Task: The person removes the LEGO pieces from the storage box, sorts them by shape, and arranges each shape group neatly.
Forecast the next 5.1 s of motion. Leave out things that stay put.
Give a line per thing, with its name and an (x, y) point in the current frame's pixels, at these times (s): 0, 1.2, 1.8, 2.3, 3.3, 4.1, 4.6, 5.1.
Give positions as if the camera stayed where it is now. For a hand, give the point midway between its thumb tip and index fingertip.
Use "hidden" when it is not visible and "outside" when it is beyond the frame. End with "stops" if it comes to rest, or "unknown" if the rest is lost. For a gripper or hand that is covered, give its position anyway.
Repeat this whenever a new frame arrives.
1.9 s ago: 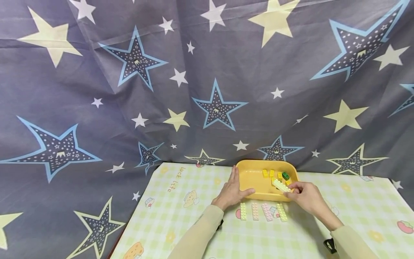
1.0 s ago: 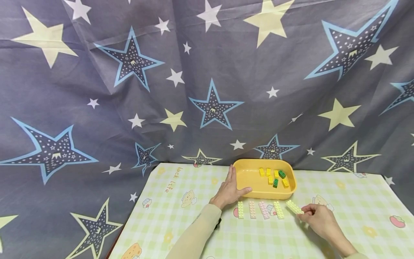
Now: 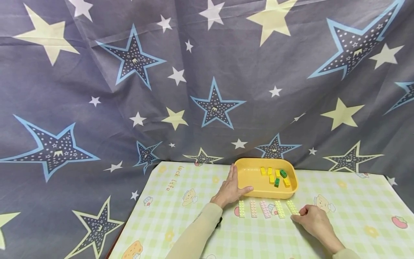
right hand: (290, 216) (296, 199) (263, 174) (260, 174) stops

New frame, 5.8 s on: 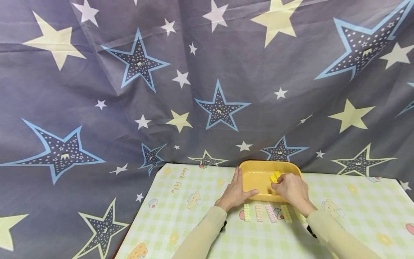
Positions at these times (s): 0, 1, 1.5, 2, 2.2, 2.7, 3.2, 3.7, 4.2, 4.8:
small yellow brick: (274, 179) (268, 213) (258, 227) (251, 230) stops
right hand: (269, 185) (261, 219) (252, 234) (246, 238) (245, 238) (246, 237) (260, 214) (271, 190) (273, 184) (272, 186)

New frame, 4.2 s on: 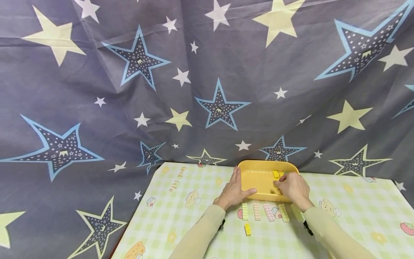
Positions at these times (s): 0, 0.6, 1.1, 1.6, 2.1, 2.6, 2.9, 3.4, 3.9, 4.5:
small yellow brick: (276, 183) hidden hidden (275, 180) (275, 180) (274, 182) (272, 188) (264, 205) (259, 219) (257, 225)
right hand: (271, 183) (271, 185) (271, 184) (271, 185) (270, 185) (269, 188) (267, 192) (259, 209) (254, 224) (253, 231)

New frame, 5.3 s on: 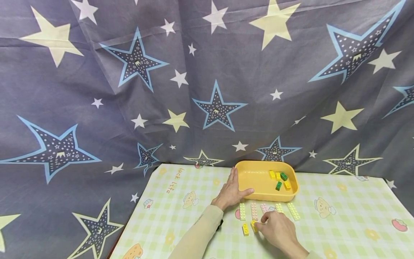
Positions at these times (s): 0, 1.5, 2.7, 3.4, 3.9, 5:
small yellow brick: (272, 175) (272, 175) (271, 172) (271, 172) (271, 175) (269, 210)
right hand: (252, 224) (267, 178) (268, 177) (266, 177) (267, 179) (265, 213)

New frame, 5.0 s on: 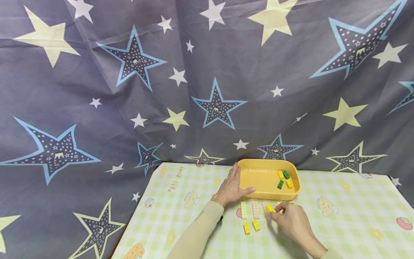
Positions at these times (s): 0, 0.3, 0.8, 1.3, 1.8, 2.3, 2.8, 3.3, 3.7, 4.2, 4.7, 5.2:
small yellow brick: (270, 209) (268, 219) (267, 225) stops
right hand: (266, 212) (264, 222) (262, 229) (262, 231) (262, 231) (272, 207) (275, 185) (275, 184) (275, 185) (273, 183) (271, 185) (273, 188)

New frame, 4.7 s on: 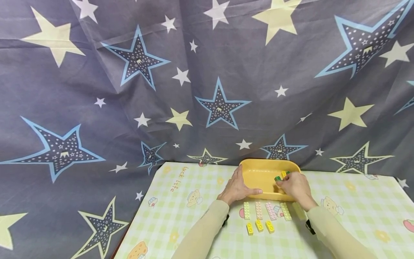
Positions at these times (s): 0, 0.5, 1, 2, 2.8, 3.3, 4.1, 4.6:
small dark green brick: (278, 179) (280, 184) (282, 202) (282, 224) stops
right hand: (274, 185) (276, 188) (277, 208) (276, 228) (279, 195) (276, 180) (279, 178) (278, 177)

